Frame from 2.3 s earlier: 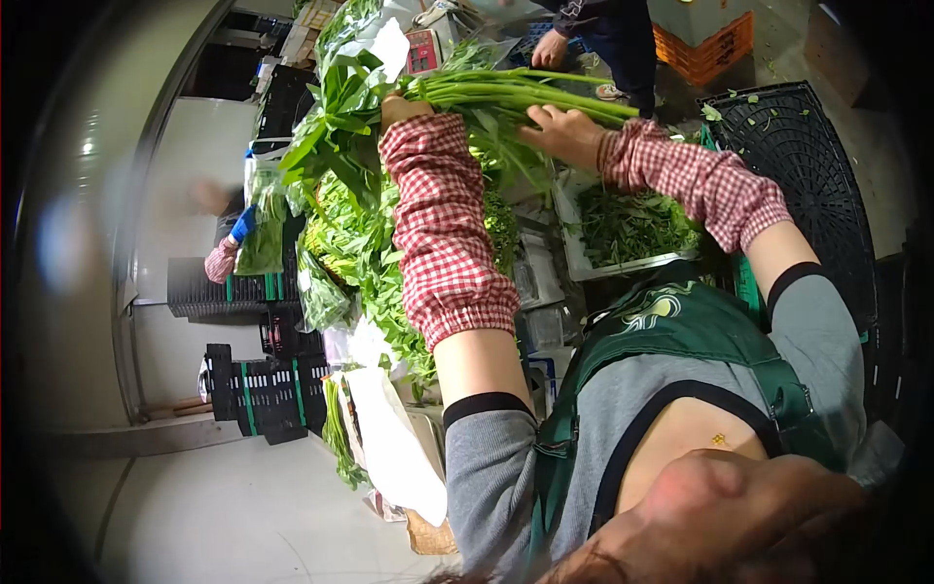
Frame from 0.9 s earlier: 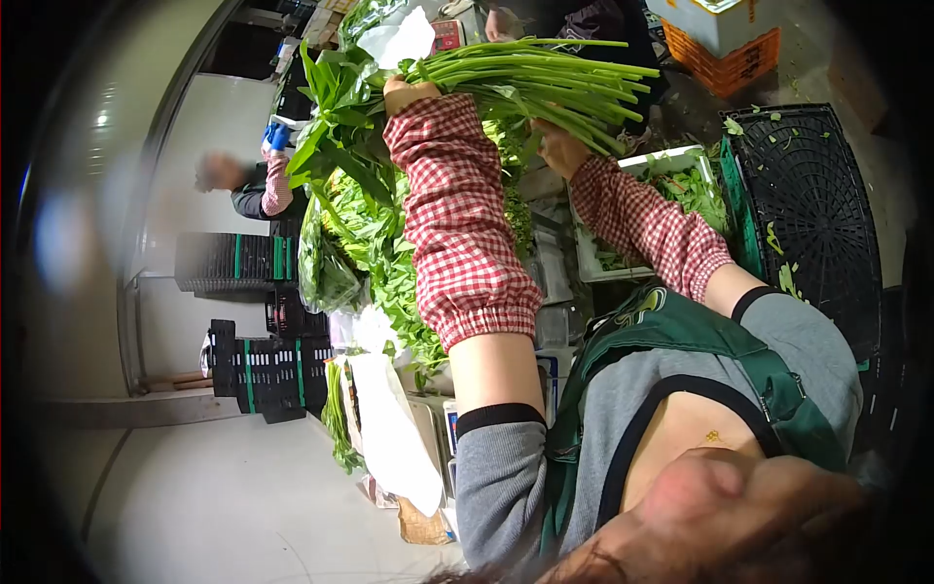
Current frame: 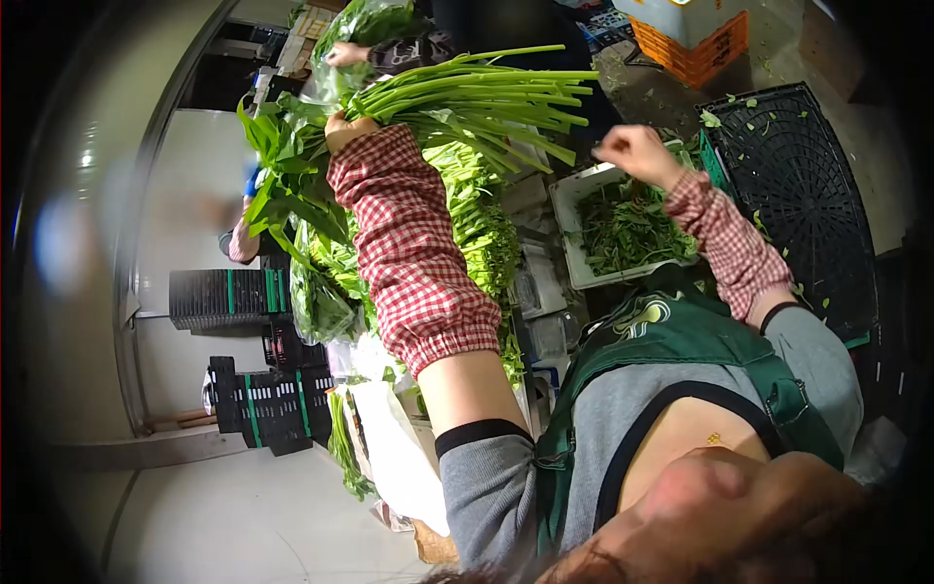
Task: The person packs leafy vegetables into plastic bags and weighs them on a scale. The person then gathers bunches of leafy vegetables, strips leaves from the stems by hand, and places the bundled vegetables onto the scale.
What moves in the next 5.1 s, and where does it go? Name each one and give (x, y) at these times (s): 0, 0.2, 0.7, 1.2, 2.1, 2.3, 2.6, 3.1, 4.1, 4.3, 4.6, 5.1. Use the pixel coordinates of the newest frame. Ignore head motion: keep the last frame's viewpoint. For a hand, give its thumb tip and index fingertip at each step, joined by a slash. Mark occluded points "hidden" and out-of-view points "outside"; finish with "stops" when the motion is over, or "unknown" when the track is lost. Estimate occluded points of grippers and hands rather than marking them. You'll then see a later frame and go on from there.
bunch of water spinach: (397, 105) (399, 98) (400, 115) (398, 118) (401, 126) (391, 129) (405, 147) (404, 146) (378, 181) (388, 181) (383, 182) (379, 194)
left hand: (361, 112)/(353, 107) (366, 104)/(364, 99) (372, 115)/(362, 113) (368, 117)/(360, 117) (354, 126)/(355, 118) (334, 130)/(349, 117) (335, 133)/(352, 118) (328, 129)/(342, 110) (289, 158)/(299, 157) (295, 155)/(306, 158) (296, 161)/(302, 174) (332, 195)/(328, 159)
right hand: (599, 158)/(607, 141) (537, 105)/(557, 103) (616, 137)/(620, 129) (550, 155)/(532, 154) (634, 96)/(617, 106) (644, 148)/(643, 149) (589, 97)/(576, 87) (567, 144)/(548, 134) (585, 181)/(561, 155) (560, 199)/(530, 174) (562, 229)/(548, 230) (558, 189)/(557, 169)

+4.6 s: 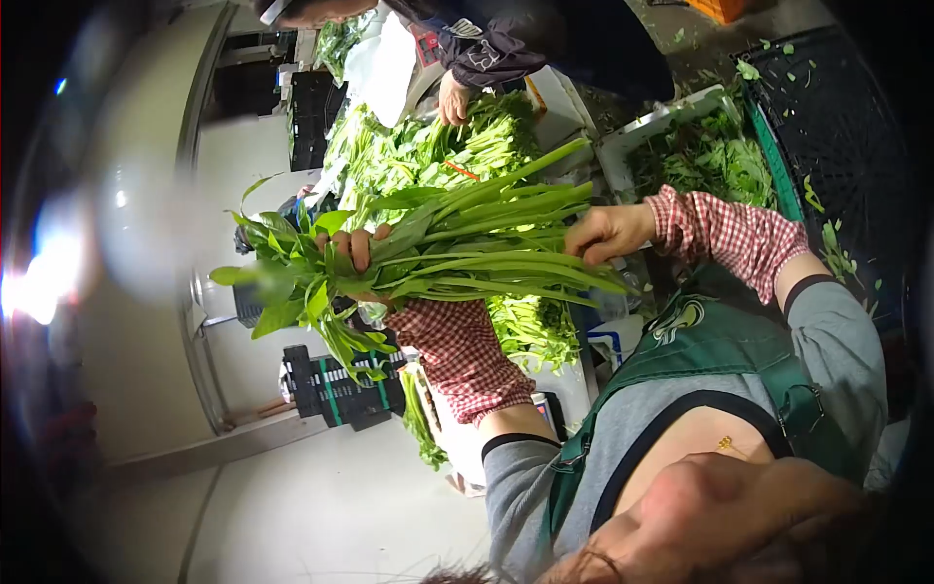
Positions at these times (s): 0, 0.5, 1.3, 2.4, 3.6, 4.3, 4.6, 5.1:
bunch of water spinach: (409, 251) (407, 265) (401, 147) (430, 146) (526, 173) (474, 205) (481, 185) (582, 142)
left hand: (322, 247)/(331, 267) (365, 272)/(351, 241) (393, 163)/(371, 145) (417, 138)/(401, 117) (521, 175)/(508, 151) (441, 204)/(433, 176) (465, 182)/(451, 154) (504, 224)/(533, 201)
right hand: (588, 273)/(577, 268) (583, 227)/(582, 205) (521, 223)/(514, 198) (547, 83)/(528, 106) (662, 254)/(632, 236) (641, 283)/(584, 268) (644, 273)/(597, 272) (673, 251)/(647, 229)

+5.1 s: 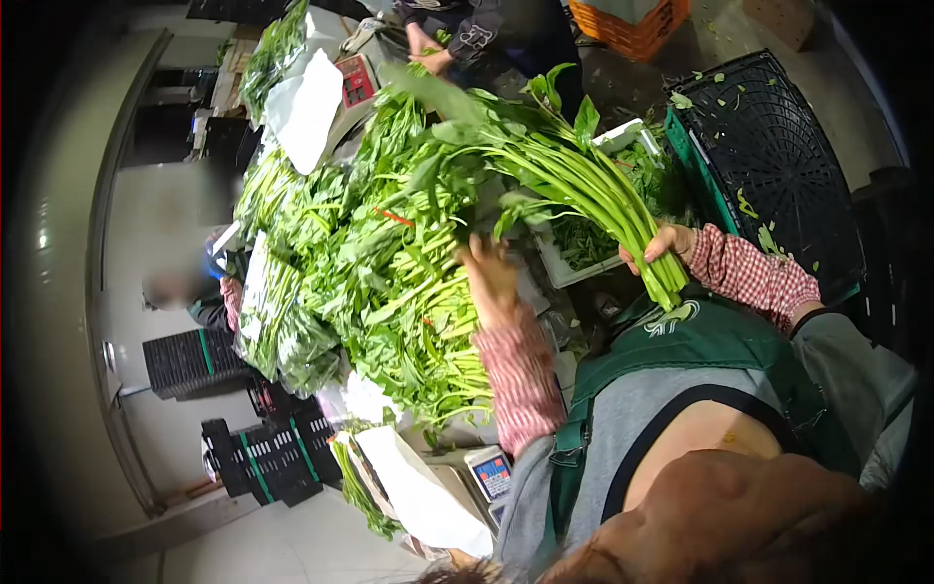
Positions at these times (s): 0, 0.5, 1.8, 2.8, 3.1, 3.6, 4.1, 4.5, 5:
bunch of water spinach: (547, 161) (579, 213) (568, 212) (576, 226) (570, 233) (546, 301) (538, 399) (477, 453) (368, 447)
left hand: (458, 257)/(487, 230) (630, 247)/(635, 232) (619, 254)/(622, 234) (637, 290)/(631, 269) (626, 307)/(618, 297) (610, 367)/(606, 348) (572, 480)/(597, 436) (547, 502)/(542, 475) (384, 499)/(372, 497)
right hand: (649, 259)/(616, 243) (633, 278)/(621, 253) (623, 292)/(628, 234) (610, 278)/(598, 267) (599, 283)/(584, 283) (576, 348)/(567, 335) (565, 445)/(555, 424) (511, 500)/(489, 477) (402, 490)/(390, 488)

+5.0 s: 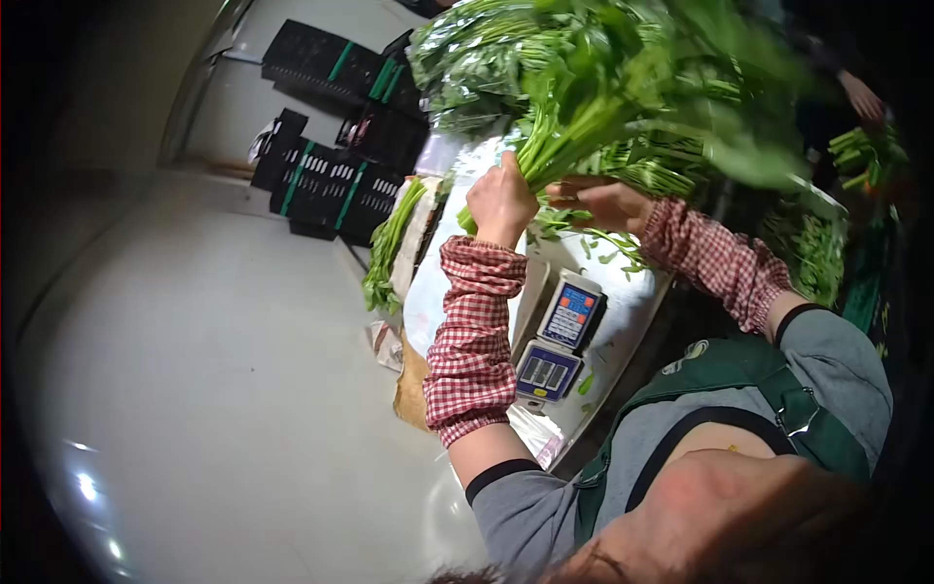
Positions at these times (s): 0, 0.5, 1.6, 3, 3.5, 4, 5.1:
bunch of water spinach: (598, 109) (477, 193) (491, 266) stops
left hand: (523, 188)/(513, 174) (425, 257)/(422, 245) (457, 327)/(452, 319) (441, 398)/(411, 379) (464, 419)/(447, 410) (537, 420)/(526, 410) (424, 346)/(430, 335)
right hand: (588, 175)/(558, 173) (506, 172)/(479, 177) (490, 315)/(477, 311) (511, 224)/(497, 218) (592, 261)/(592, 256) (626, 196)/(628, 194) (451, 336)/(448, 331)

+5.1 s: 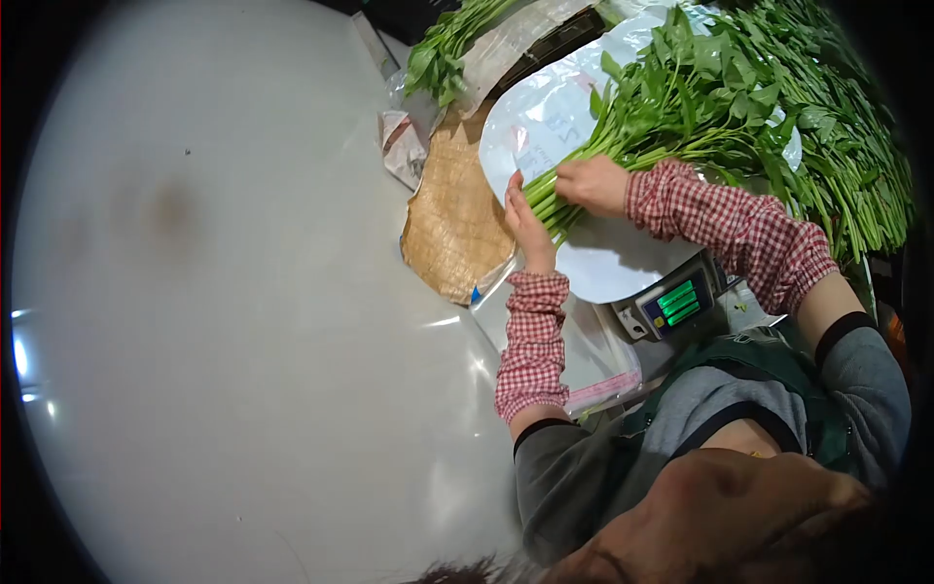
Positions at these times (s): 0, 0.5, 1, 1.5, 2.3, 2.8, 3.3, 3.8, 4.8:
left hand: (511, 191)/(517, 175) (528, 189)/(529, 175) (546, 251)/(531, 215) (889, 309)/(891, 292) (848, 213)/(847, 215) (851, 201)/(848, 211) (858, 194)/(858, 211) (845, 215)/(842, 216) (856, 213)/(854, 214)
right hand: (570, 198)/(568, 189) (580, 194)/(581, 182) (777, 205)/(773, 184) unknown

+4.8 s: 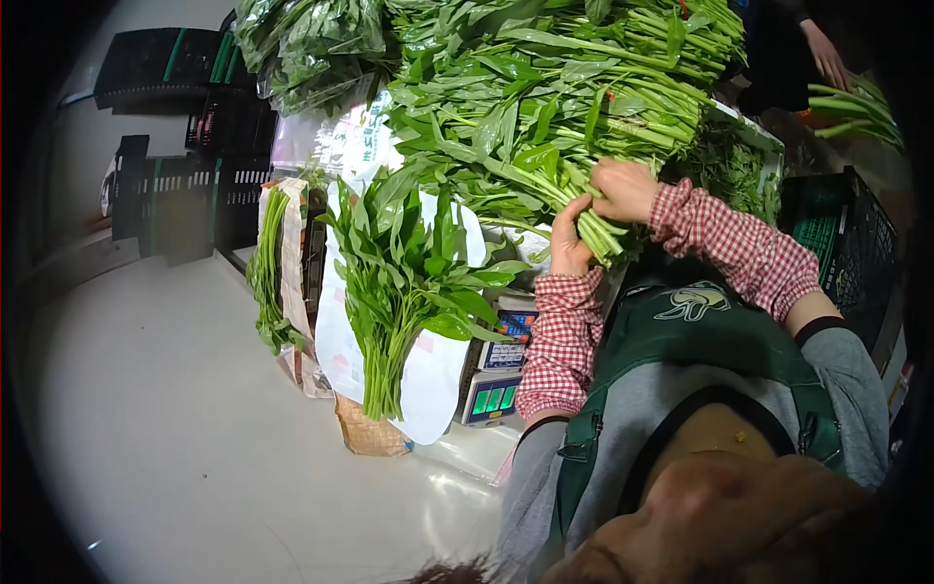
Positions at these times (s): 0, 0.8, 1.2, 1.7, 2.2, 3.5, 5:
bunch of water spinach: (518, 175) (609, 207) (804, 12) (824, 122) (824, 145) (816, 112) (832, 73)
left hand: (585, 195)/(589, 190) (645, 258)/(646, 237) (843, 197)/(827, 172) (790, 228)/(779, 208) (820, 94)/(810, 74) (793, 35)/(791, 19) unknown
right hand: (603, 195)/(610, 185) (602, 178)/(573, 152) (859, 177)/(818, 136) (844, 208)/(834, 183) (846, 224)/(828, 201) (846, 197)/(820, 171) (810, 209)/(804, 198)

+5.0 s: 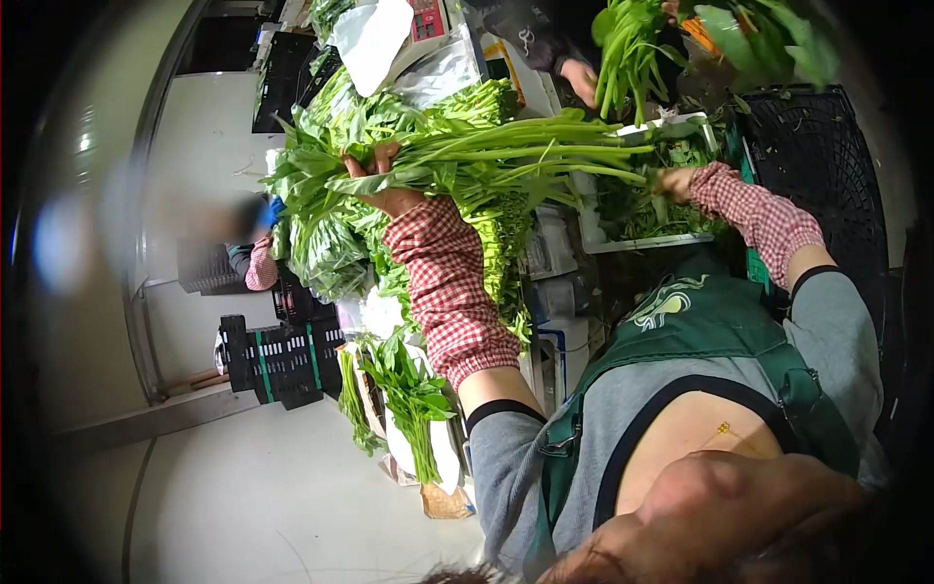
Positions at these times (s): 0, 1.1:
bunch of water spinach: (460, 161) (396, 167)
left hand: (346, 159)/(361, 153) (319, 153)/(327, 153)
right hand: (667, 198)/(657, 192) (593, 195)/(566, 192)

